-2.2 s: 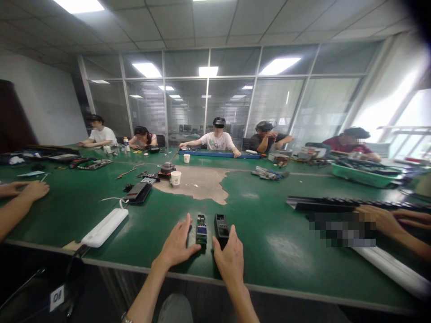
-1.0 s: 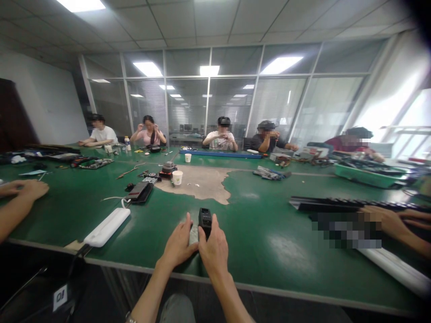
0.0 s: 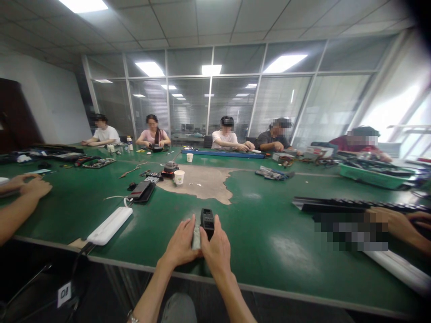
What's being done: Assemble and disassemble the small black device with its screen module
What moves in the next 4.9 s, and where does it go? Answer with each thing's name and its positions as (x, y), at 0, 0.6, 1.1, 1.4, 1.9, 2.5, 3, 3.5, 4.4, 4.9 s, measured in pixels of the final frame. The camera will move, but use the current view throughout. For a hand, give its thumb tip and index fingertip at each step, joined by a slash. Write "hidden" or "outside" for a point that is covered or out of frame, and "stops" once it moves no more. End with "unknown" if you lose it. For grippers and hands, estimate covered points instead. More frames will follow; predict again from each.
black plastic device casing: (207, 223) (228, 225) (228, 229) (229, 230) (226, 228) (208, 220) (206, 226) (207, 226) (233, 228) (233, 229)
left hand: (202, 251)/(196, 218) (203, 247)/(196, 217) (204, 246)/(195, 217) (204, 246)/(196, 217) (204, 245)/(195, 216) (202, 244)/(193, 215) (199, 243)/(193, 214) (199, 242)/(193, 215) (204, 247)/(193, 215) (205, 247)/(194, 215)
right hand: (205, 228)/(217, 215) (226, 229)/(239, 219) (224, 236)/(240, 224) (224, 236)/(241, 225) (226, 234)/(239, 223) (206, 228)/(219, 214) (205, 234)/(217, 219) (205, 234)/(217, 220) (231, 232)/(245, 223) (229, 236)/(244, 226)

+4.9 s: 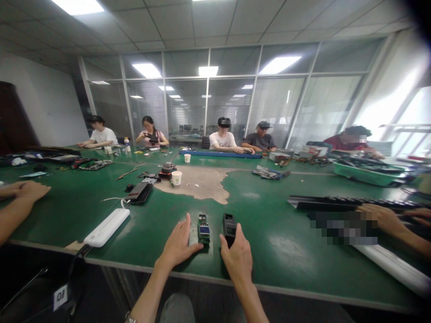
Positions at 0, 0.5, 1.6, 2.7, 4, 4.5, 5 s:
black plastic device casing: (229, 228) (226, 225) (203, 226) (221, 222) (222, 227) (211, 218) (205, 223)
right hand: (225, 235)/(239, 224) (224, 230)/(238, 220) (200, 236)/(212, 220) (218, 228)/(233, 217) (221, 235)/(231, 223) (209, 224)/(220, 209) (201, 231)/(212, 215)

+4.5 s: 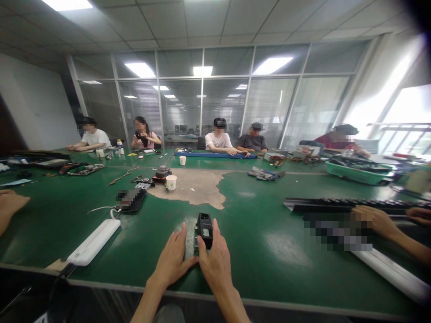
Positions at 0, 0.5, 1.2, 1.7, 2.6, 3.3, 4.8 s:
black plastic device casing: (205, 230) (198, 235) (199, 237) (217, 230) (221, 238) (219, 237) (198, 236)
left hand: (194, 257)/(187, 227) (188, 257)/(186, 226) (190, 258)/(191, 234) (198, 260)/(193, 235) unknown
right hand: (202, 237)/(215, 220) (195, 244)/(206, 225) (195, 247)/(208, 230) (214, 237)/(228, 224) (219, 248)/(232, 233) (217, 246)/(231, 232) (194, 247)/(208, 231)

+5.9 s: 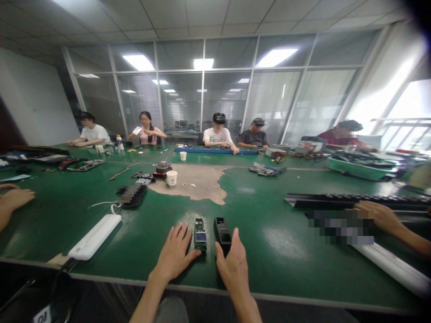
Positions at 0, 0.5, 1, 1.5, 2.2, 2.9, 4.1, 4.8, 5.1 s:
black plastic device casing: (222, 233) (222, 233) (202, 225) (199, 232) (201, 226) (223, 232) (204, 226) (197, 233) (198, 230)
left hand: (199, 253)/(194, 230) (199, 254)/(195, 231) (196, 254)/(196, 231) (190, 252)/(190, 224) (195, 254)/(191, 224) unknown
right hand: (220, 242)/(237, 229) (220, 241)/(236, 228) (200, 232)/(215, 215) (197, 243)/(210, 225) (198, 234)/(212, 218) (221, 239)/(235, 226) (202, 232)/(218, 215) (194, 244)/(210, 227) (196, 236)/(211, 220)

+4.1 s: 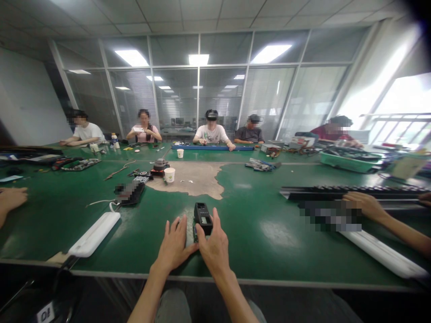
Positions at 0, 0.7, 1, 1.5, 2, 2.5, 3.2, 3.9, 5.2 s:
black plastic device casing: (203, 219) (197, 226) (197, 224) (224, 224) (223, 226) (220, 227) (196, 221) (197, 226) (224, 227)
right hand: (201, 225)/(216, 209) (193, 237)/(208, 221) (196, 229)/(210, 214) (223, 231)/(237, 217) (221, 235)/(235, 220) (219, 233)/(234, 218) (195, 231)/(207, 213) (195, 236)/(207, 220) (222, 235)/(238, 221)

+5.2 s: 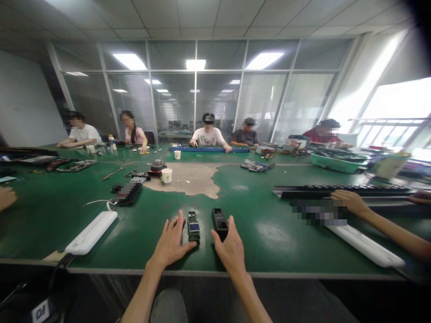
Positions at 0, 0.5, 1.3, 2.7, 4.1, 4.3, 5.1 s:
black plastic device casing: (220, 223) (204, 218) (192, 224) (222, 223) (193, 219) (193, 222) (196, 220)
left hand: (195, 243)/(183, 211) (193, 241)/(184, 212) (186, 242)/(182, 212) (196, 244)/(183, 212) (190, 241)/(182, 212) (188, 241)/(182, 212) (194, 245)/(182, 212)
right hand: (217, 230)/(232, 217) (204, 226)/(218, 210) (191, 236)/(204, 217) (222, 229)/(234, 216) (192, 226)/(203, 209) (191, 231)/(203, 211) (193, 226)/(206, 212)

